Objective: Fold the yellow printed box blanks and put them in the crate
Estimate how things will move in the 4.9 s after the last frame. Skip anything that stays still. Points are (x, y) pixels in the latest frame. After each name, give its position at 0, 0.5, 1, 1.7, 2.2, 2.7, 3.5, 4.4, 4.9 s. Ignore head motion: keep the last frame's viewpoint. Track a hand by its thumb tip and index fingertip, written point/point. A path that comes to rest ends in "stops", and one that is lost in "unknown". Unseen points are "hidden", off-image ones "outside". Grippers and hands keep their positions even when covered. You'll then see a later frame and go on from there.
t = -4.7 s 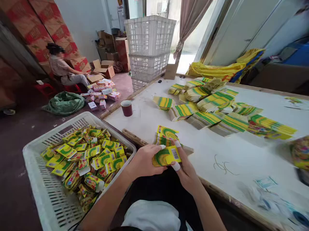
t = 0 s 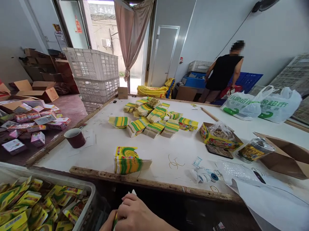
yellow printed box: (117, 218) (120, 215) (119, 216) (119, 215) (126, 213) (126, 213) (121, 207) (128, 192) (131, 203)
right hand: outside outside (119, 220)/(124, 229) (124, 215)/(127, 227) (132, 198)/(130, 183) (121, 211)/(112, 211) (125, 214)/(121, 202) (135, 188)/(126, 185) (127, 202)/(124, 184)

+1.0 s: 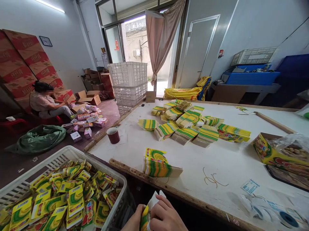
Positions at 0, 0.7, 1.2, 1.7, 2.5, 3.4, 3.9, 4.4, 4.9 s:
yellow printed box: (148, 214) (149, 212) (154, 214) (156, 213) (151, 205) (158, 193) (160, 205) (151, 199) (148, 198)
left hand: outside/(150, 216) (149, 228)/(149, 206) (153, 226)/(150, 198) unknown
right hand: (150, 217)/(153, 228) (154, 214)/(157, 227) (161, 201)/(158, 185) (152, 209)/(143, 205) (156, 213)/(151, 200) (167, 191)/(157, 186) (157, 203)/(154, 184) (158, 202)/(150, 185) (151, 207)/(148, 200)

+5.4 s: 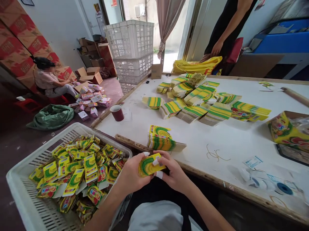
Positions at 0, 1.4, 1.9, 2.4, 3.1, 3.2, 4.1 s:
yellow printed box: (160, 132) (146, 161) (150, 165) (155, 165) (157, 170) (158, 170) (150, 166)
left hand: (151, 173)/(149, 157) (142, 157)/(146, 154) (155, 181)/(153, 164) unknown
right hand: (154, 172)/(152, 163) (153, 163)/(153, 160) (157, 168)/(152, 171) (163, 156)/(158, 154) (154, 164)/(149, 161) unknown

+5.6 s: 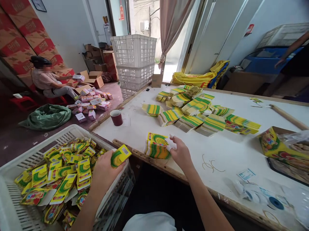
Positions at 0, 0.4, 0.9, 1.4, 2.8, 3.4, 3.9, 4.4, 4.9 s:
yellow printed box: (120, 156) (149, 160) (139, 157) (94, 161) stops
yellow printed box: (158, 139) (157, 139) (157, 139) (158, 141) (144, 175) (150, 161) (153, 163) (155, 168) (153, 166)
left hand: (126, 161)/(120, 151) (152, 171)/(141, 150) (129, 157)/(128, 159) (139, 164)/(139, 155) (138, 173)/(137, 153) (154, 174)/(145, 154) (158, 175)/(148, 153) (151, 177)/(150, 169) (147, 176)/(149, 160)
right hand: (166, 146)/(168, 137) (154, 167)/(156, 148) (156, 162)/(163, 144) (167, 149)/(166, 140) (158, 170)/(152, 176) (158, 166)/(163, 158) (165, 166)/(152, 163) (154, 172)/(148, 164) (158, 171)/(156, 154)

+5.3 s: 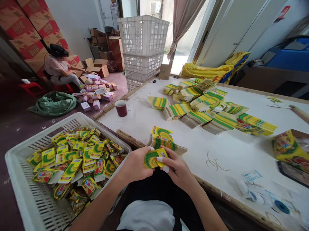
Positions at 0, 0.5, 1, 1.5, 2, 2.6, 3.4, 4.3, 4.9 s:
yellow printed box: (155, 158) (157, 161) (130, 145) (121, 150) (113, 154) stops
yellow printed box: (162, 133) (162, 133) (163, 133) (147, 144) (146, 150) (159, 157) (162, 165) (159, 161) (156, 160)
left hand: (151, 168)/(155, 152) (154, 171)/(157, 156) (131, 154)/(127, 140) (144, 153)/(147, 143) unknown
right hand: (161, 165)/(155, 159) (160, 168)/(158, 161) (168, 143)/(171, 134) (156, 156)/(161, 147) (146, 165)/(149, 156) (167, 161)/(158, 160) (170, 157)/(158, 157) (163, 163)/(162, 148) (160, 167)/(157, 161)

